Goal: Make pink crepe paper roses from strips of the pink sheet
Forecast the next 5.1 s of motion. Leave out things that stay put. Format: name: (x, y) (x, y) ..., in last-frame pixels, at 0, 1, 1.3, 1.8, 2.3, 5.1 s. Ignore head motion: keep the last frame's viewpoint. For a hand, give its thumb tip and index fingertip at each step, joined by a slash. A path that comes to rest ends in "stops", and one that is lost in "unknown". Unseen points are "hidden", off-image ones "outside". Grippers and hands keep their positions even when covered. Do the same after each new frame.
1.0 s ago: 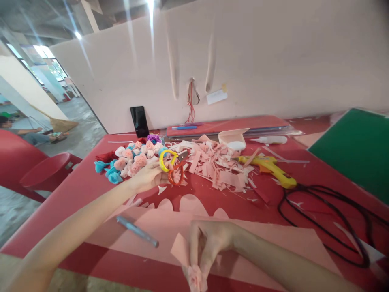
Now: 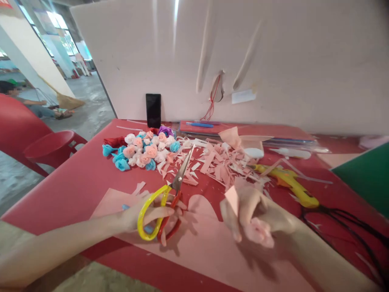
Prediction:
scissors with yellow and red handles: (177, 183) (169, 216) (169, 217) (169, 218) (169, 219) (169, 223)
pink crepe paper rose on a wire: (261, 232) (252, 190) (251, 197) (237, 210) (233, 217) (222, 234)
small pink crepe paper petal piece: (232, 198) (233, 180) (233, 179) (232, 184) (230, 188) (221, 200)
right hand: (259, 230)/(252, 244) (247, 195)/(231, 194) (248, 199)/(242, 207) (235, 208)/(232, 214) (232, 215)/(230, 220) (225, 230)/(221, 238)

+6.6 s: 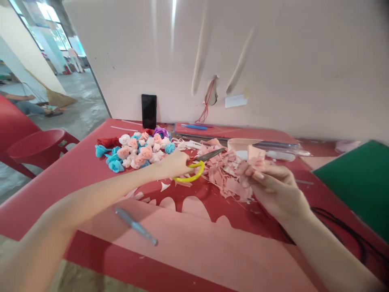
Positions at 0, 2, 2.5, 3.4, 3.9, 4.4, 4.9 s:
pink crepe paper rose on a wire: (256, 166) (234, 187) (218, 200) (186, 228) (198, 221) (207, 232) (205, 228)
small pink crepe paper petal piece: (256, 154) (243, 173) (225, 184) (196, 202) (181, 180) (195, 213) (194, 214)
right hand: (253, 175)/(254, 172) (226, 190)/(229, 202) unknown

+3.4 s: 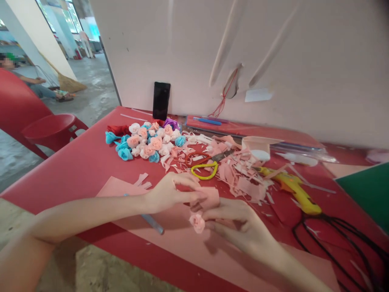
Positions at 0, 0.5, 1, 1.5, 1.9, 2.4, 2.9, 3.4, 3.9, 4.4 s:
pink crepe paper rose on a wire: (197, 221) (207, 216) (213, 227) (212, 223) (214, 227) (216, 232) (220, 203) (223, 190) (216, 196) (214, 201)
small pink crepe paper petal piece: (208, 197) (192, 174) (202, 208) (202, 209) (201, 206) (201, 207) (204, 205) (201, 196) (199, 197) (200, 178)
left hand: (203, 196)/(199, 205) (196, 178)/(189, 184) (190, 216)/(187, 221) (189, 214)/(182, 220) (191, 214)/(183, 221) (192, 214)/(183, 221) (197, 210)/(194, 213) (201, 188)/(205, 197) (201, 189)/(195, 187) (195, 180)/(205, 186)
right hand: (202, 222)/(196, 226) (215, 218)/(210, 225) (220, 224)/(219, 236) (219, 219)/(217, 231) (224, 220)/(217, 233) (218, 224)/(216, 240) (218, 201)/(214, 206) (217, 198)/(212, 200) (211, 203)/(206, 212) (215, 204)/(208, 210)

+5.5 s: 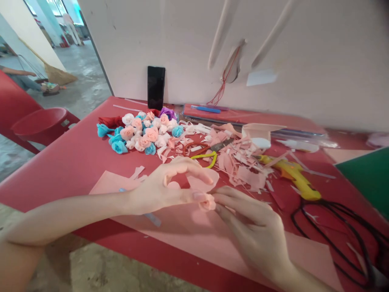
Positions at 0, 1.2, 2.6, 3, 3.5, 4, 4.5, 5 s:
pink crepe paper rose on a wire: (207, 203) (211, 195) (209, 230) (193, 232) (189, 231) (187, 224) (191, 212) (212, 203)
small pink crepe paper petal piece: (202, 180) (199, 192) (204, 190) (199, 196) (200, 194) (200, 196) (203, 197) (208, 193)
left hand: (211, 196)/(214, 187) (207, 204)/(219, 201) (205, 196)/(209, 187) (209, 203)/(196, 199) (205, 192)/(209, 198) (208, 199)/(214, 203) (209, 195)/(206, 214) (206, 204)/(223, 202)
right hand: (213, 199)/(203, 207) (201, 209)/(201, 211) (204, 220)/(200, 221) (201, 221)/(191, 223) (203, 220)/(191, 224) (202, 214)/(190, 223) (205, 211)/(194, 213) (213, 205)/(211, 202)

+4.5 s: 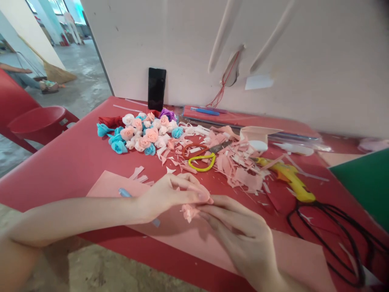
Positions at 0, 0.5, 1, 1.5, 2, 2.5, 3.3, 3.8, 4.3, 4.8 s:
pink crepe paper rose on a wire: (190, 212) (211, 203) (220, 207) (221, 209) (222, 217) (218, 214) (209, 200) (209, 195) (211, 197) (209, 200)
small pink crepe paper petal piece: (202, 197) (207, 193) (215, 197) (217, 200) (220, 207) (214, 204) (206, 190) (206, 189) (206, 200) (205, 210)
left hand: (208, 195)/(204, 214) (204, 204)/(221, 202) (215, 218)/(223, 206) (208, 201)/(227, 204) (215, 219)/(230, 228) (219, 215)/(225, 227) (212, 207)/(220, 213) (208, 204)/(223, 208) (208, 200)/(216, 201) (211, 206)/(212, 201)
right hand: (204, 211)/(193, 213) (211, 205)/(209, 202) (212, 208)/(217, 220) (211, 208)/(206, 212) (210, 216)/(211, 227) (208, 213)/(201, 193) (205, 205)/(204, 225) (207, 205)/(207, 220) (208, 205)/(211, 219) (205, 208)/(205, 221)

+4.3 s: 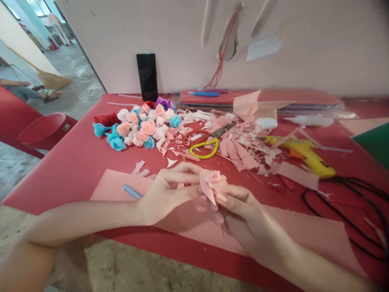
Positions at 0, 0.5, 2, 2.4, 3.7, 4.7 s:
pink crepe paper rose on a wire: (213, 184) (211, 188) (199, 211) (206, 195) (213, 205) (207, 193)
small pink crepe paper petal piece: (207, 188) (208, 199) (211, 209) (216, 197) (218, 206) (222, 200)
left hand: (209, 187)/(218, 189) (214, 194)/(214, 189) (216, 227)/(223, 202) (200, 205)/(199, 205) (201, 207)/(218, 187) (200, 199)/(229, 180)
right hand: (210, 193)/(214, 207) (207, 196)/(208, 210) (221, 212)/(207, 221) (224, 207)/(216, 219) (228, 213)/(218, 227) (216, 205)/(213, 228)

